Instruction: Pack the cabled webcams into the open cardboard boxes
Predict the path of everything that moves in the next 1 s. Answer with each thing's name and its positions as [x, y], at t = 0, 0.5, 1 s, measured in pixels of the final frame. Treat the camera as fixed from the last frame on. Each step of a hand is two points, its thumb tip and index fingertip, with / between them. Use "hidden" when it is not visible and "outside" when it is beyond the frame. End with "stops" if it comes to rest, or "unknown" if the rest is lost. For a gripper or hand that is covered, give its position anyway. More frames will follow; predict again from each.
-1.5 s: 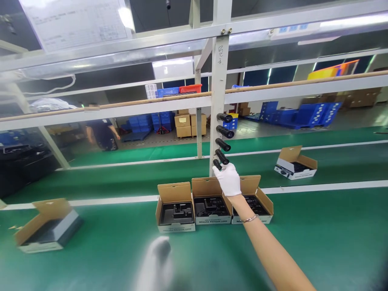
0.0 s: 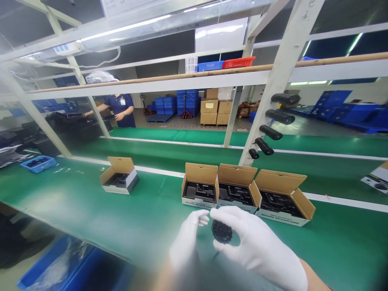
black webcam with cable: [222, 230] [228, 198] [203, 187]
right hand: [221, 238]/[206, 215] [231, 203]/[231, 192] [210, 186]/[209, 183]

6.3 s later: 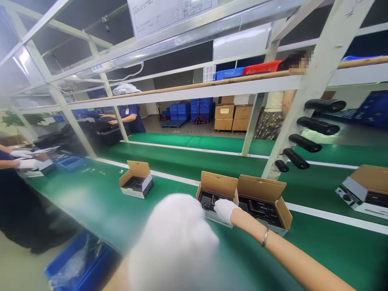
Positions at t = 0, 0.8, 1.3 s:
open cardboard box with black tray: [215, 200] [197, 166] [205, 168]
left hand: [181, 241]/[189, 227] [146, 184]/[144, 180] [124, 182]/[123, 182]
right hand: [210, 210]/[216, 209] [194, 173]/[197, 170] [253, 211]/[244, 206]

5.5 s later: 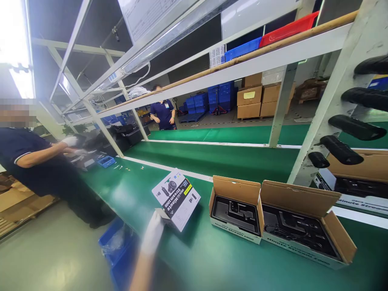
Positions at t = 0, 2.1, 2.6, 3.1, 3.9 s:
black webcam with cable: hidden hidden hidden [283, 264] [250, 235]
open cardboard box with black tray: [177, 200] hidden [187, 194] [192, 194] [192, 194]

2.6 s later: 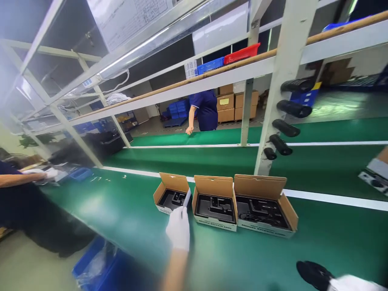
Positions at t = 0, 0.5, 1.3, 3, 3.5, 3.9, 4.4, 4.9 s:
black webcam with cable: hidden [249, 241] [224, 222] [250, 219] [221, 207] [220, 212] [207, 195] [223, 207]
left hand: [185, 209]/[184, 208] [229, 237]/[241, 217] [222, 211]/[232, 223] [227, 275]/[235, 282] unknown

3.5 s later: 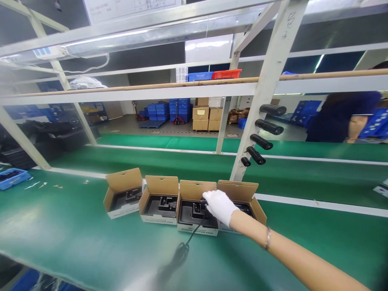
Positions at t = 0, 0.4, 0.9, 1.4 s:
black webcam with cable: [203, 212] [200, 217] [197, 202] [206, 212]
right hand: [211, 203]/[208, 201] [210, 207]/[207, 207] [196, 204]/[197, 205] [209, 212]/[208, 208]

